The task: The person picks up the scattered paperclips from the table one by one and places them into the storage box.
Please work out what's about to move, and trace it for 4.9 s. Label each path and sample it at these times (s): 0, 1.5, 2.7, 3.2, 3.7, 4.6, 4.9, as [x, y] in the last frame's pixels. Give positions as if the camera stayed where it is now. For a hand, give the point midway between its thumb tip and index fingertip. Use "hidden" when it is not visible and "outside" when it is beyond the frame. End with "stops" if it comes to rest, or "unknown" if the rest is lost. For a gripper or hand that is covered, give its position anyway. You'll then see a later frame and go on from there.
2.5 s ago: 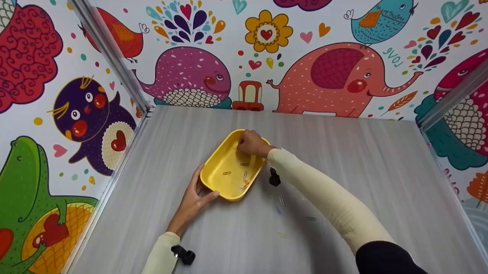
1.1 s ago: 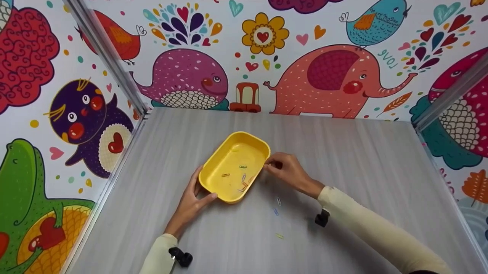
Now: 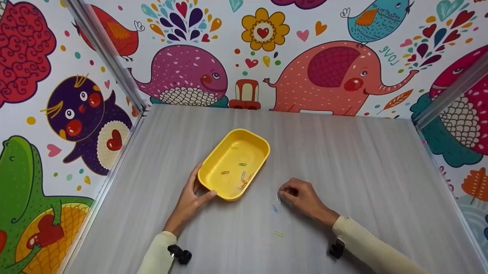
white paperclip: [278, 198] [278, 198] [277, 181] [270, 175] [263, 169] [249, 163] [247, 163]
right hand: [278, 197] [279, 203] [279, 187] [272, 180] [265, 174] [251, 167] [249, 166]

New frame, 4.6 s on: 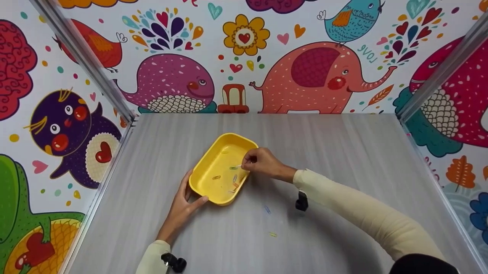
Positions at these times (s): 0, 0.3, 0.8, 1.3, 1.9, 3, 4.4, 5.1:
white paperclip: [239, 167] [237, 167] [232, 166] [228, 165] [221, 164] [217, 163] [216, 168] [216, 168]
right hand: [241, 170] [239, 169] [234, 169] [229, 166] [221, 165] [217, 165] [244, 190] [263, 201]

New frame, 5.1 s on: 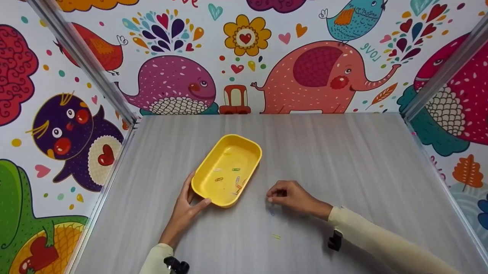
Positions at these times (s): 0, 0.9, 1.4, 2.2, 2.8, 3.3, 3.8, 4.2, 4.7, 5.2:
blue paperclip: [271, 211] [271, 211] [271, 212] [270, 211] [270, 211] [268, 206] [266, 195] [261, 188] [252, 183] [243, 183]
right hand: [267, 202] [269, 213] [269, 215] [272, 214] [272, 214] [271, 209] [269, 197] [261, 191] [253, 187] [244, 185]

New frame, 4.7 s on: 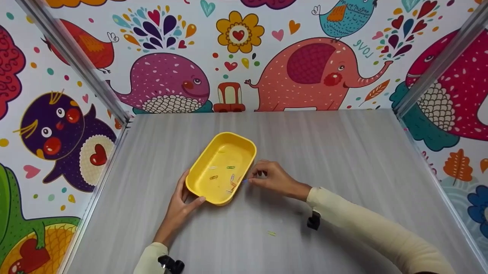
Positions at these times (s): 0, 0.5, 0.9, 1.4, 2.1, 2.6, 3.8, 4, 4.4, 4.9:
blue paperclip: [247, 180] [238, 180] [231, 180] [224, 181] [221, 180] [218, 178] [213, 182] stops
right hand: [248, 184] [239, 182] [233, 183] [226, 182] [222, 181] [218, 177] [216, 176] [222, 173] [240, 181] [256, 196]

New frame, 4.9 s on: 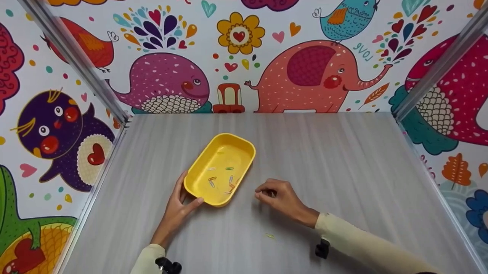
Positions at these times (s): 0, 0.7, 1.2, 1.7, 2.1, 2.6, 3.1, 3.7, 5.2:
yellow paperclip: [270, 236] [270, 236] [270, 236] [270, 236] [269, 235] [268, 237] [270, 236] [271, 223] [264, 188]
right hand: [254, 198] [268, 220] [270, 231] [270, 241] [270, 240] [272, 241] [273, 241] [272, 227] [266, 193]

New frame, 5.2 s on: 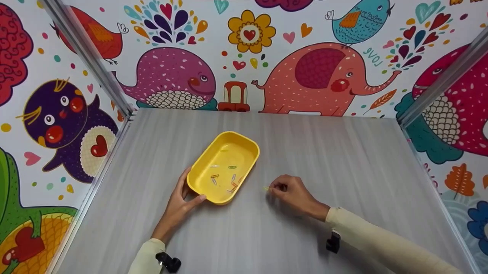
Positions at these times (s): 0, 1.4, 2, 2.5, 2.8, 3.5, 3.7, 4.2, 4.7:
yellow paperclip: [267, 188] [244, 170] [234, 168] [227, 168] [226, 167] [226, 172] stops
right hand: [269, 194] [244, 173] [235, 171] [227, 170] [225, 166] [258, 169] [265, 177] [277, 191] [285, 203]

